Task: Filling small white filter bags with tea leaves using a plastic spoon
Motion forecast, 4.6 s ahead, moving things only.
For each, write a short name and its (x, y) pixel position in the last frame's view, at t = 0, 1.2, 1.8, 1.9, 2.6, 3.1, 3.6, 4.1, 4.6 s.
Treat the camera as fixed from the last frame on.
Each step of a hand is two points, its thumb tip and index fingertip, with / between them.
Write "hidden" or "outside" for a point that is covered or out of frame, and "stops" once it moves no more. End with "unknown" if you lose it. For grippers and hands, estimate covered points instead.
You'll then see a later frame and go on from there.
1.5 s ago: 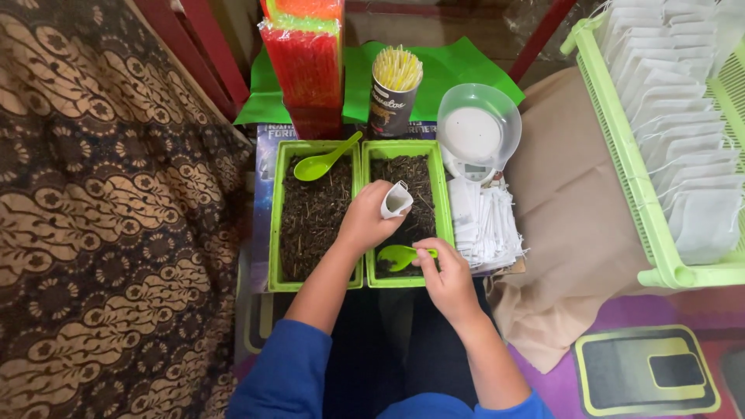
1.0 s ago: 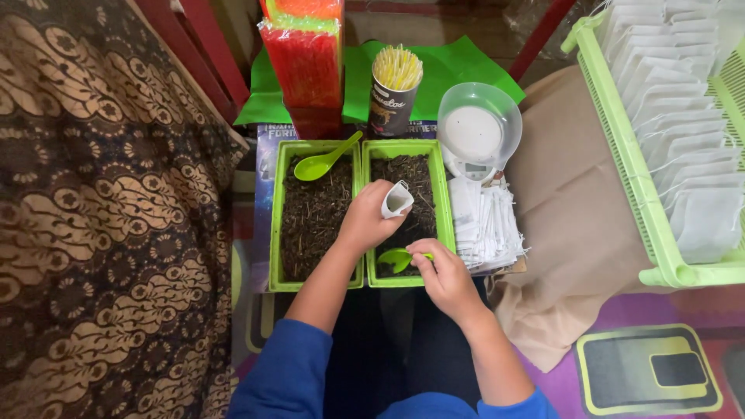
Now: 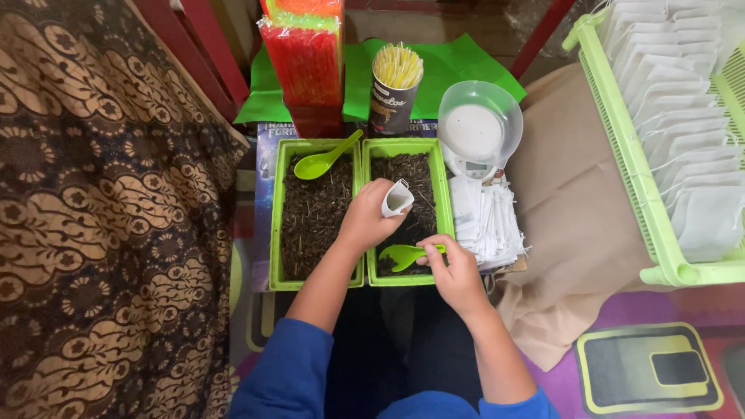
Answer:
green plastic spoon: (411, 254) (448, 199) (452, 231) (430, 250) (426, 230) (413, 243) (419, 221) (435, 243) (438, 193)
right hand: (429, 245)/(420, 245) (488, 201)/(476, 196) (484, 246)/(476, 238) (457, 251)/(445, 249) (435, 247)/(427, 235) (427, 253)/(417, 247) (432, 233)/(422, 223) (452, 243)/(442, 238) (456, 197)/(446, 187)

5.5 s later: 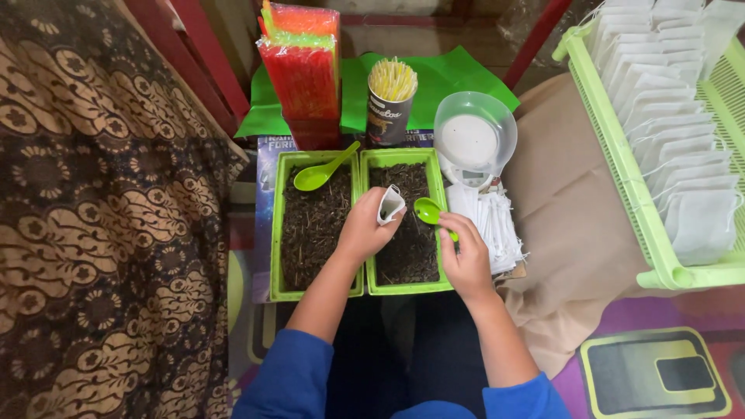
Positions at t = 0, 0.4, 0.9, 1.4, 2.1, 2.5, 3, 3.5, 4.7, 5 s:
white filter bag: (391, 205) (390, 206) (390, 206) (391, 206) (386, 212) (390, 206) (377, 201) (405, 178) (395, 200) (397, 198)
green plastic spoon: (433, 216) (433, 222) (425, 216) (425, 217) (412, 217) (435, 206) (404, 235) (403, 243) stops
left hand: (399, 214)/(393, 199) (397, 215)/(393, 201) (399, 215)/(393, 200) (400, 214)/(393, 200) (399, 221)/(395, 201) (402, 218)/(393, 201) (387, 199)/(390, 192) (405, 211)/(387, 181) (396, 213)/(394, 197) (398, 214)/(392, 196)
right hand: (445, 230)/(438, 222) (448, 221)/(445, 223) (426, 219)/(429, 219) (426, 233)/(426, 227) (428, 240)/(418, 236) (454, 245)/(438, 240) (399, 247)/(408, 234) (412, 193)/(407, 188) stops

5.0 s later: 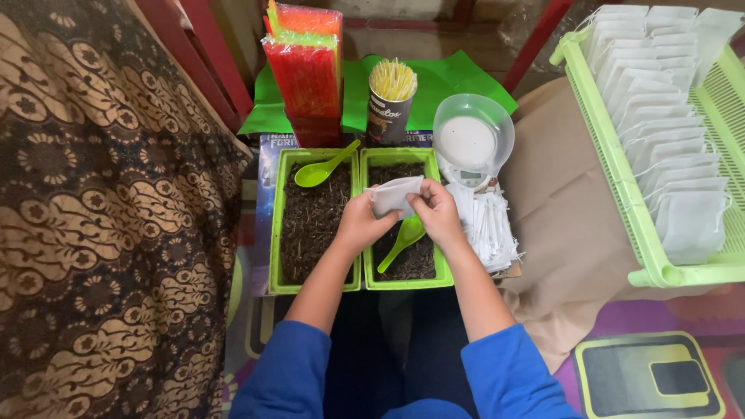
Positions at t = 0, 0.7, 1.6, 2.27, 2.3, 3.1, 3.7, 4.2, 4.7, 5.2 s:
right hand: (408, 194)/(408, 190) (405, 200)/(406, 192) (401, 195)/(403, 189) (393, 199)/(398, 197) (392, 199)/(397, 198) (401, 198)/(406, 190) (395, 200)/(401, 194) (394, 209)/(397, 194) (393, 205)/(393, 197) (396, 208)/(396, 191)

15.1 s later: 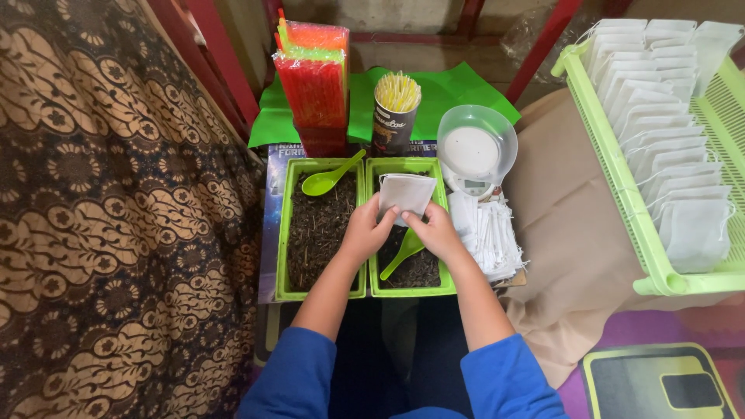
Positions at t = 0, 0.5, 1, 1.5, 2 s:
white filter bag: (405, 194) (407, 188) (418, 186) (409, 205) (407, 197)
left hand: (395, 209)/(396, 205) (392, 207)/(377, 203) (396, 207)/(397, 198) (390, 214)/(397, 190) (390, 208)/(398, 201)
right hand: (402, 215)/(400, 203) (412, 205)/(414, 190) (406, 212)/(410, 194) (404, 221)/(399, 204) (408, 210)/(407, 190)

